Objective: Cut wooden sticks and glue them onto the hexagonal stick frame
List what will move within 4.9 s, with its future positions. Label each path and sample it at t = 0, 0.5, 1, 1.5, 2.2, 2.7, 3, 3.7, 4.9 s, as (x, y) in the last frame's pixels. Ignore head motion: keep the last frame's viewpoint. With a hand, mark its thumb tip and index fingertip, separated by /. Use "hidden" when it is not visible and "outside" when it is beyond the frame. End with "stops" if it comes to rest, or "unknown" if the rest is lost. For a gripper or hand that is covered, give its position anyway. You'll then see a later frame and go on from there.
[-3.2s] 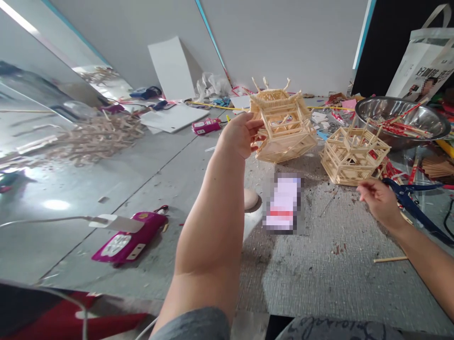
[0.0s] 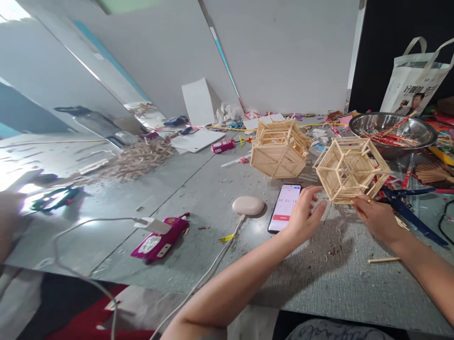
wooden stick pagoda model with pointed roof: (280, 148) (280, 148) (280, 148) (281, 146) (277, 145) (272, 141) stops
hexagonal stick frame: (352, 171) (352, 171) (344, 168) (343, 169) (343, 170) (342, 169) stops
single wooden stick: (385, 260) (385, 260) (385, 260) (385, 260) (385, 260) (385, 260) (385, 260) (385, 254) (363, 171)
left hand: (324, 203)/(325, 192) (336, 207)/(338, 201) (332, 212)/(336, 203) (290, 182)/(290, 176) (277, 167)/(272, 170) (276, 179)/(277, 178) (278, 176)/(279, 174) (273, 181)/(274, 182) (337, 164)/(335, 145)
right hand: (355, 204)/(353, 204) (357, 210)/(350, 207) (355, 206)/(348, 202) (356, 195)/(349, 190) (357, 198)/(351, 194) (357, 198)/(349, 193) (353, 190)/(343, 179) (394, 250)/(394, 253) (372, 182)/(358, 173)

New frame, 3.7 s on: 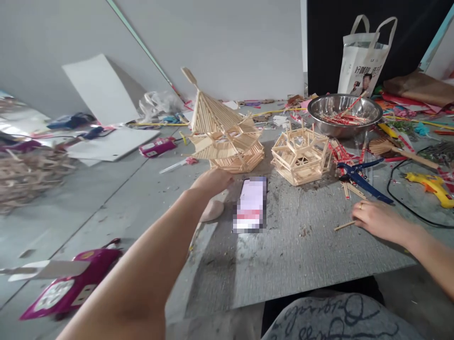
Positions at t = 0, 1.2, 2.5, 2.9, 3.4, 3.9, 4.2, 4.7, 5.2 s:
single wooden stick: (348, 225) (321, 154) stops
left hand: (231, 180)/(234, 180) (297, 150)/(292, 131) (315, 164)/(317, 159) (316, 166)/(316, 163) (316, 166)/(317, 163) (317, 166)/(319, 155) (318, 166)/(318, 157) stops
right hand: (356, 219)/(355, 222) (332, 163)/(319, 156) (328, 161)/(326, 161) (325, 159)/(328, 161) stops

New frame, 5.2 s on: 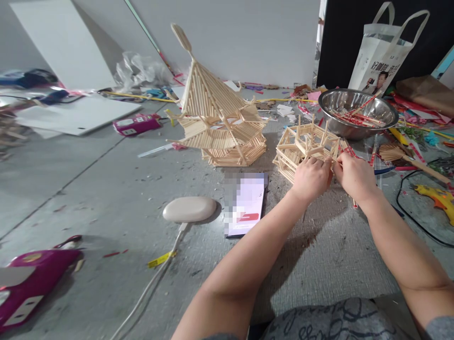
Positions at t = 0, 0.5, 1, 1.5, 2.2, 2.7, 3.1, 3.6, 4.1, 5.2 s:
single wooden stick: (335, 160) (334, 160) (334, 160) (335, 161) (345, 165) (333, 197) (328, 204) (327, 206) (327, 199) (337, 186)
left hand: (328, 170)/(329, 163) (328, 169)/(328, 163) (328, 170)/(325, 170) (328, 169)/(326, 171) (333, 168)/(331, 174) (332, 200)/(326, 197) (326, 208)/(319, 208) (322, 208)/(317, 211) (319, 207)/(316, 209) (318, 197)/(314, 208)
right hand: (337, 163)/(339, 165) (336, 162)/(340, 165) (338, 163)/(340, 164) (338, 163)/(339, 165) (348, 172)/(347, 177) (336, 201)/(335, 202) (332, 208)/(333, 210) (331, 208)/(332, 210) (336, 197)/(335, 196) (393, 164)/(392, 164)

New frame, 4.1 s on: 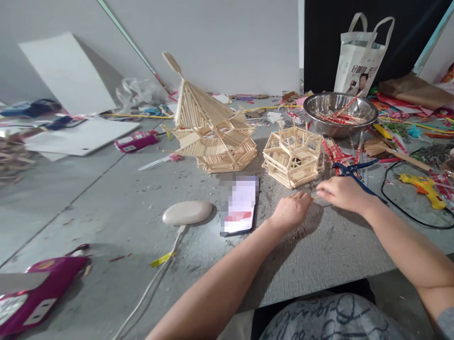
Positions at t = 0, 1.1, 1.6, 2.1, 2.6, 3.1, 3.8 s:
single wooden stick: (314, 194) (322, 180) (323, 179) (312, 169) (313, 171) (314, 171) (322, 184)
pink-red marker pen: hidden hidden hidden (385, 134) (326, 181) (359, 171) (359, 175)
left hand: (307, 202)/(306, 205) (305, 193)/(302, 203) (305, 192)/(303, 201) (298, 188)/(299, 197) (317, 197)/(304, 202) (312, 197)/(302, 201) (297, 199)/(301, 188)
right hand: (321, 190)/(321, 191) (379, 157)/(378, 158) unknown

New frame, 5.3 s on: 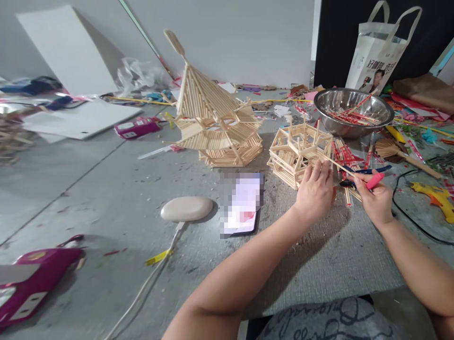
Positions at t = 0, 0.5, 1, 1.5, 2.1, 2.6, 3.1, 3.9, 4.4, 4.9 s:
pink-red marker pen: (372, 182) (371, 181) (370, 181) (369, 181) (387, 175) (352, 137) (347, 138) (343, 140) (360, 134) (359, 175)
left hand: (335, 188)/(332, 172) (333, 188)/(333, 173) (331, 182)/(330, 174) (317, 158)/(325, 162) (321, 157)/(322, 165) (321, 157)/(328, 161) stops
right hand: (356, 181)/(351, 179) (355, 182)/(351, 180) (353, 182)/(350, 180) (353, 181)/(349, 180) (378, 168)/(365, 168) (336, 137)/(340, 150) (330, 141)/(336, 152) (326, 143)/(334, 154) (344, 136)/(345, 147) (342, 170)/(341, 163)

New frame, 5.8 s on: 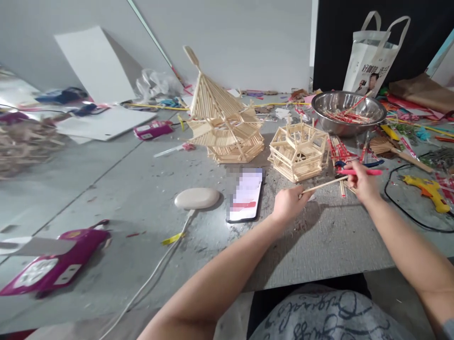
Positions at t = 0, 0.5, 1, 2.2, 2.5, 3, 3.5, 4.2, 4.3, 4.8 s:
single wooden stick: (325, 184) (325, 196) (327, 190) (321, 173) (323, 170) (328, 168) (333, 171) (306, 152) (306, 151) (324, 162)
pink-red marker pen: (360, 172) (339, 182) (337, 184) (322, 182) (322, 182) (322, 182) (322, 182) (322, 182) (322, 182) hidden
blue-handled cutters: (351, 164) (351, 164) (351, 164) (354, 172) (354, 172) (390, 142) (345, 164) (341, 171) (332, 175) (322, 185)
left hand: (310, 191)/(303, 203) (308, 199)/(305, 198) (313, 196)/(310, 198) (303, 186)/(304, 189) (305, 186)/(306, 187) (304, 183)/(305, 187) (311, 187)/(314, 194) (297, 176)/(294, 179) (298, 176)/(296, 179) (306, 181)/(304, 188)
right hand: (354, 162)/(347, 170) (329, 182)/(333, 186) (327, 185)/(332, 189) (349, 176)/(355, 176) (356, 184)/(362, 182) (378, 159)/(389, 158) (347, 181)/(344, 178) (344, 188)/(343, 171) (340, 191)/(338, 172) (333, 200)/(327, 179)

